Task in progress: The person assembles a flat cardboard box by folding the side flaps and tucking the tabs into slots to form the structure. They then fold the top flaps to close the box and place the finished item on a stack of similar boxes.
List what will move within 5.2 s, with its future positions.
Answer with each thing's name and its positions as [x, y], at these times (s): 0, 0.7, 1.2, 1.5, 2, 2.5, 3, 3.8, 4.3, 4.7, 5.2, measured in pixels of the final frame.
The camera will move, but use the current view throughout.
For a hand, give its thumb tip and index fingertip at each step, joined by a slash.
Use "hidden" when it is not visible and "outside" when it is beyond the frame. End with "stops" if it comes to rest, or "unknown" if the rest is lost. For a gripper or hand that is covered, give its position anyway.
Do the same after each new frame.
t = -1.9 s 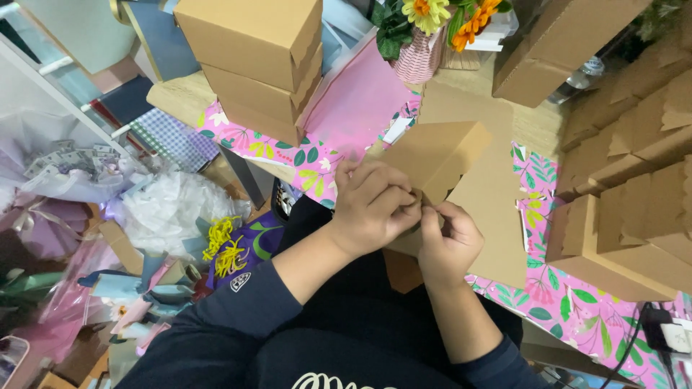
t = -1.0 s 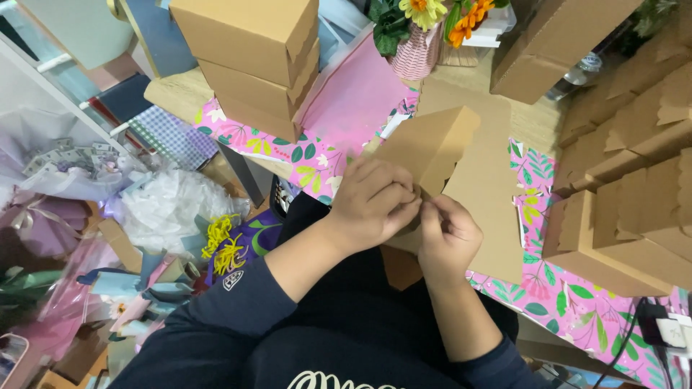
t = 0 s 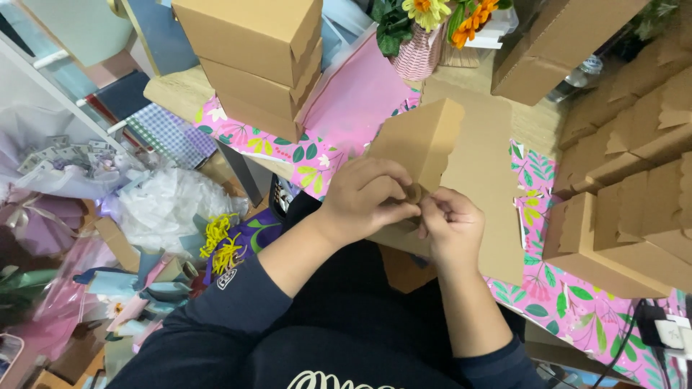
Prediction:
brown cardboard box with scalloped lid: [419, 157] [427, 145] [411, 163] [404, 156] [399, 153] [405, 160] [405, 157] [473, 139] [419, 155] [408, 154] [418, 158]
left hand: [420, 199]/[400, 196] [412, 173]/[422, 156] [374, 178]/[394, 152] [351, 176]/[366, 153] [328, 167]/[339, 157] [344, 167]/[338, 165] [352, 143]/[344, 152] [395, 154]/[375, 165] [387, 224]/[384, 225] [386, 225]/[378, 220] [381, 218]/[378, 215]
right hand: [424, 199]/[426, 196] [415, 165]/[412, 167] [402, 155]/[398, 161] [365, 163]/[371, 168] [347, 162]/[348, 170] [356, 162]/[350, 162] [355, 157]/[346, 160] [407, 188]/[400, 169] [402, 219]/[394, 205] [391, 221]/[388, 212] [395, 218]/[395, 215]

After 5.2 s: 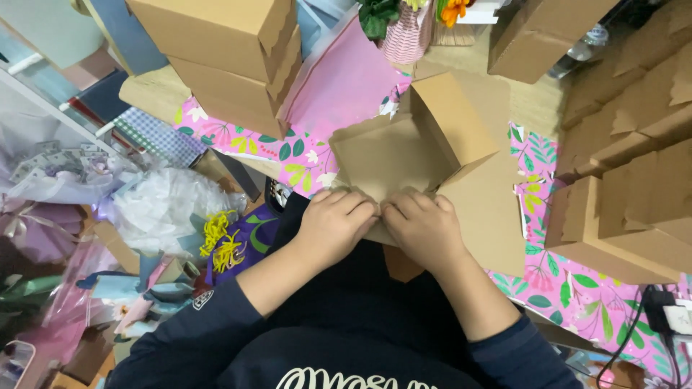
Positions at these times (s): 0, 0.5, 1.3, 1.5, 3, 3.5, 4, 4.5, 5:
brown cardboard box with scalloped lid: [411, 149] [437, 152] [445, 148] [448, 149] [487, 153] [489, 160] [482, 168] [478, 164] [466, 167]
left hand: [374, 214]/[372, 212] [389, 208]/[387, 209] [394, 212]/[394, 208] [372, 177]/[377, 165] [431, 194]/[429, 194] [461, 208]/[458, 202] [477, 218]/[461, 217] [474, 215]/[479, 203] [477, 225]/[483, 228]
right hand: [389, 213]/[390, 210] [402, 207]/[401, 204] [412, 212]/[409, 211] [432, 214]/[426, 214] [460, 204]/[458, 203] [494, 223]/[484, 225] [501, 217]/[495, 220] [497, 212]/[502, 205] [486, 228]/[513, 236]

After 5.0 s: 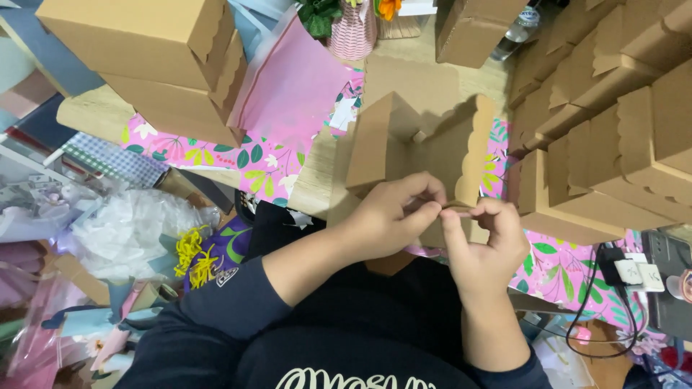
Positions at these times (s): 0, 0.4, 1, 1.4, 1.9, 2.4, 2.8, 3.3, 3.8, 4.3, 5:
brown cardboard box with scalloped lid: [419, 153] [412, 151] [408, 154] [408, 151] [410, 152] [409, 148] [408, 147] [410, 147] [407, 145] [407, 148] [394, 142]
left hand: [436, 208]/[442, 210] [433, 197]/[436, 190] [422, 184]/[433, 179] [426, 189]/[430, 186] [431, 184]/[438, 180] [429, 183]/[435, 178] [430, 184]/[434, 178] [424, 183]/[429, 176] [422, 184]/[426, 180] [419, 190]/[422, 185] [414, 183]/[417, 182]
right hand: [446, 210]/[472, 214] [444, 206]/[450, 208] [444, 208]/[448, 208] [440, 201]/[445, 203] [449, 197]/[448, 204] [457, 191]/[455, 199] [450, 192]/[449, 196] [441, 187]/[442, 190] [427, 192]/[437, 193] [426, 196]/[432, 196] [426, 187]/[428, 188]

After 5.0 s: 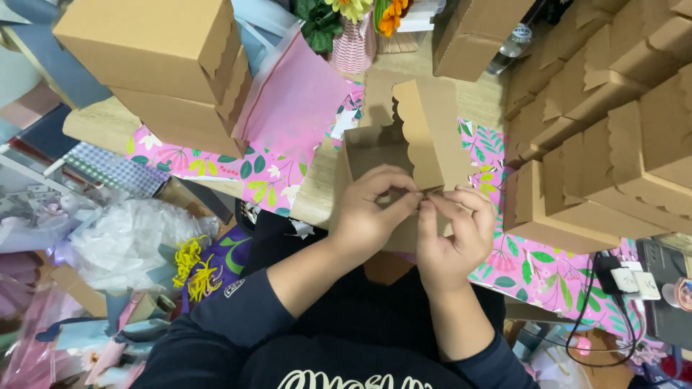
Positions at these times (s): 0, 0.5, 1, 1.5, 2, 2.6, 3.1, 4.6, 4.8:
brown cardboard box with scalloped lid: [398, 151] [399, 152] [399, 153] [397, 152] [399, 151] [405, 150] [411, 192] [391, 188] [391, 188]
left hand: [417, 192]/[420, 190] [417, 191]/[419, 189] [415, 191]/[418, 188] [415, 195]/[419, 191] [409, 199]/[419, 188] [407, 188]/[409, 188] [365, 179]/[372, 186] [358, 170]/[354, 149] [354, 165]/[347, 144]
right hand: [430, 195]/[431, 196] [426, 194]/[450, 193] [423, 195]/[448, 184] [427, 192]/[448, 182] [422, 188]/[446, 168] [407, 205]/[443, 164] [443, 202]/[462, 169] [422, 181]/[429, 153] [419, 173]/[426, 161]

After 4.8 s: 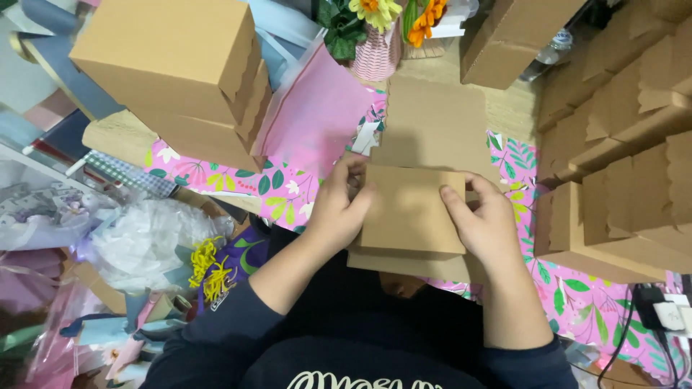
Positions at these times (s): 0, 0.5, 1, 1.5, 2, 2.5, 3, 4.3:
brown cardboard box with scalloped lid: [413, 210] [382, 214] [318, 216] [319, 209] [326, 209] [337, 226] [316, 271] [324, 314]
left hand: [375, 187]/[367, 162] [336, 199]/[342, 168] [271, 202]/[273, 179] [267, 193]/[271, 171] [284, 188]/[288, 176] [293, 220]/[310, 188] [301, 241]/[305, 223] [317, 308]/[341, 284]
right hand: [443, 194]/[451, 181] [426, 187]/[422, 168] [359, 176]/[352, 162] [360, 180]/[353, 156] [350, 165]/[343, 160] [352, 167]/[347, 159] [320, 270]/[323, 214] [331, 367]/[337, 290]

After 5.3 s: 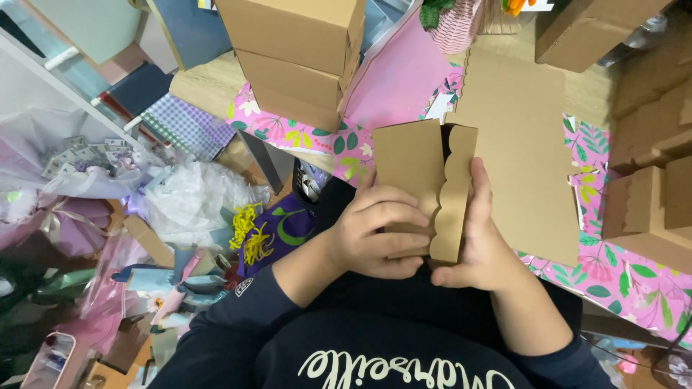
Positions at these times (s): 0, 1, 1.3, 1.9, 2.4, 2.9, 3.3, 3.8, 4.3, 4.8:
brown cardboard box with scalloped lid: [424, 189] [442, 191] [435, 187] [437, 192] [473, 163] [494, 160] [494, 151] [496, 156] [499, 145] [519, 126]
left hand: [427, 259]/[427, 243] [406, 180]/[415, 153] [407, 178]/[420, 152] [402, 168]/[412, 145] [386, 175]/[385, 154] [455, 169]/[448, 135] [445, 159]/[437, 140] [463, 182]/[431, 101] [451, 155]/[433, 102] [452, 173]/[434, 125]
right hand: [422, 289]/[476, 157] [469, 205]/[497, 144] [455, 216]/[475, 143] [459, 231]/[486, 147] [550, 187]/[568, 155] [494, 198]/[506, 168] [519, 194]/[536, 174] [525, 202]/[526, 190] [544, 188]/[569, 171] [618, 158]/[628, 141]

